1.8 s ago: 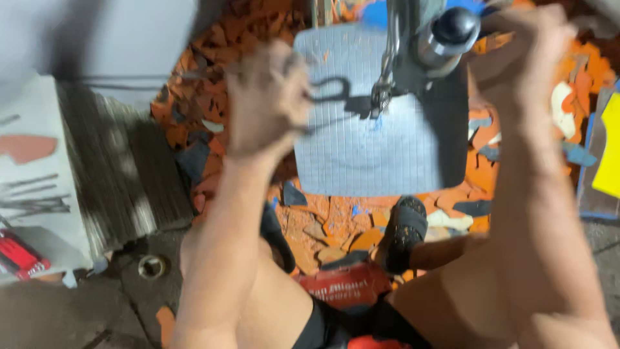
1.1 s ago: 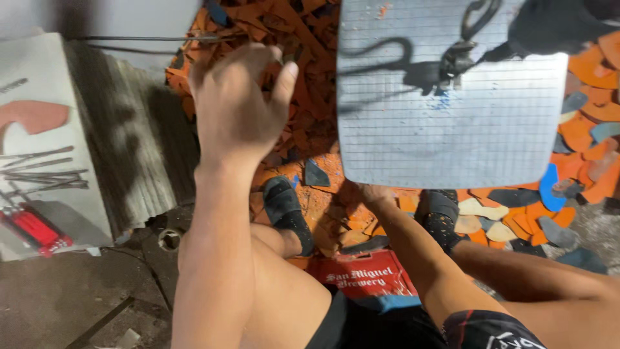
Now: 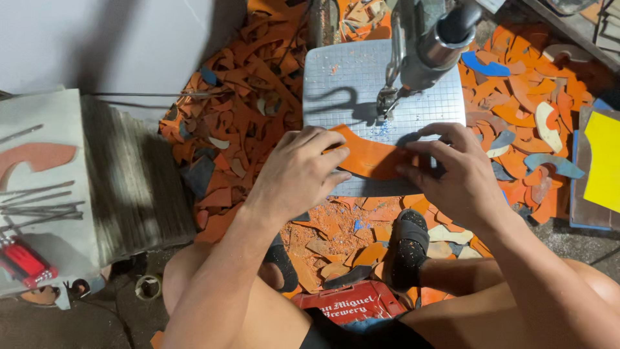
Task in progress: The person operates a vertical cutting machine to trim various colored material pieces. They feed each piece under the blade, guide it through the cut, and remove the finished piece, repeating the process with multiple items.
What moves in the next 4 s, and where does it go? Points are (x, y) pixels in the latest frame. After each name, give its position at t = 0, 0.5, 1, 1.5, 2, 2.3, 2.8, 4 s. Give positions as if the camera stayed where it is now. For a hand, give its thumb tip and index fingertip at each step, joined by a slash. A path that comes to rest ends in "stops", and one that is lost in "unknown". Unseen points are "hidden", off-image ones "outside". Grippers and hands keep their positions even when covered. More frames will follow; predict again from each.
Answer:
curved orange piece: (370, 157) (370, 136) (369, 129) (370, 128) (371, 133) (372, 130) (372, 127) (378, 122)
left hand: (348, 180)/(346, 152) (346, 147)/(345, 127) (342, 135)/(343, 127) (348, 138)/(345, 128) (354, 152)/(342, 135) (356, 146)/(343, 130) (352, 140)/(354, 118) (374, 145)/(358, 123)
right hand: (407, 170)/(410, 146) (417, 164)/(404, 145) (406, 153)/(401, 134) (417, 148)/(406, 130) (416, 147)/(409, 131) (419, 147)/(410, 131) (410, 145)/(407, 127) (430, 113)/(416, 104)

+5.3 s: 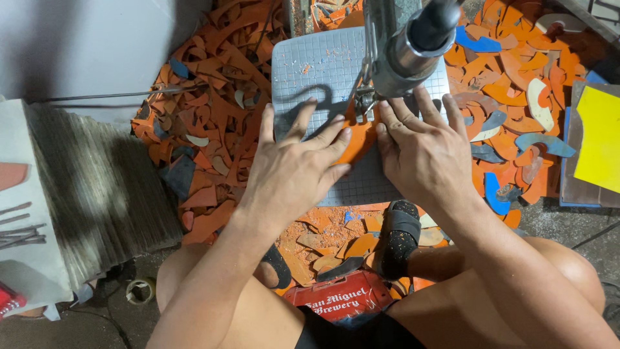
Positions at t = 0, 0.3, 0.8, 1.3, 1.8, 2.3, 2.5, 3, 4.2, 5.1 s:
curved orange piece: (360, 131) (362, 120) (360, 106) (356, 110) (356, 105) (354, 100) (354, 98) (352, 90) (339, 80) (334, 75)
left hand: (348, 168)/(348, 135) (357, 167)/(353, 131) (373, 168)/(360, 130) (346, 158)/(356, 132) (357, 170)/(351, 124) (351, 164)/(352, 122) (349, 162)/(350, 122) (349, 140)/(348, 104) (348, 131)/(340, 96) (342, 133)/(334, 95)
right hand: (381, 126)/(384, 103) (384, 120)/(386, 103) (385, 115)/(388, 106) (388, 123)/(387, 105) (386, 177)/(381, 134) (387, 164)/(383, 125) (389, 159)/(385, 122) (396, 154)/(384, 114) (402, 126)/(390, 109) (403, 120)/(388, 110)

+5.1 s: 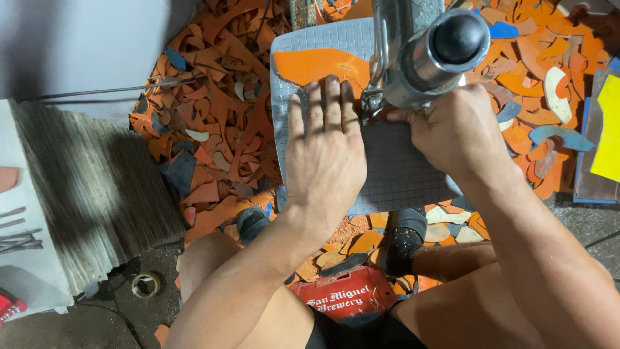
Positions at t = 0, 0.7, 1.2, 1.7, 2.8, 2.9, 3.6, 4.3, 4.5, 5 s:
curved orange piece: (337, 66) (337, 56) (361, 32) hidden hidden hidden hidden hidden hidden hidden
curved orange piece: hidden hidden hidden hidden (356, 253) (370, 250) (356, 154) (362, 135) stops
left hand: (345, 129)/(337, 88) (343, 123)/(336, 77) (276, 116)/(288, 72) (278, 188)/(269, 179) (348, 245)/(346, 203) (356, 250)/(357, 212) (338, 186)/(331, 152) (342, 151)/(348, 127) (337, 149)/(347, 128) (352, 152)/(348, 126)
right hand: (410, 114)/(394, 104) (409, 100)/(409, 100) (437, 73)/(437, 57) (523, 123)/(530, 116) (514, 192)/(520, 175) (486, 237)/(482, 199) (417, 184)/(408, 163) (408, 162)/(400, 140) (409, 162)/(400, 140) (426, 150)/(406, 132)

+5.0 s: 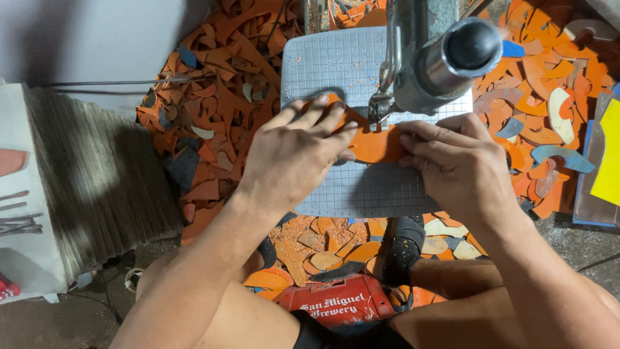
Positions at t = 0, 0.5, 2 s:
left hand: (352, 158)/(349, 132) (356, 162)/(348, 133) (370, 165)/(357, 136)
right hand: (423, 159)/(405, 141) (432, 150)/(410, 126) (404, 147)/(407, 114)

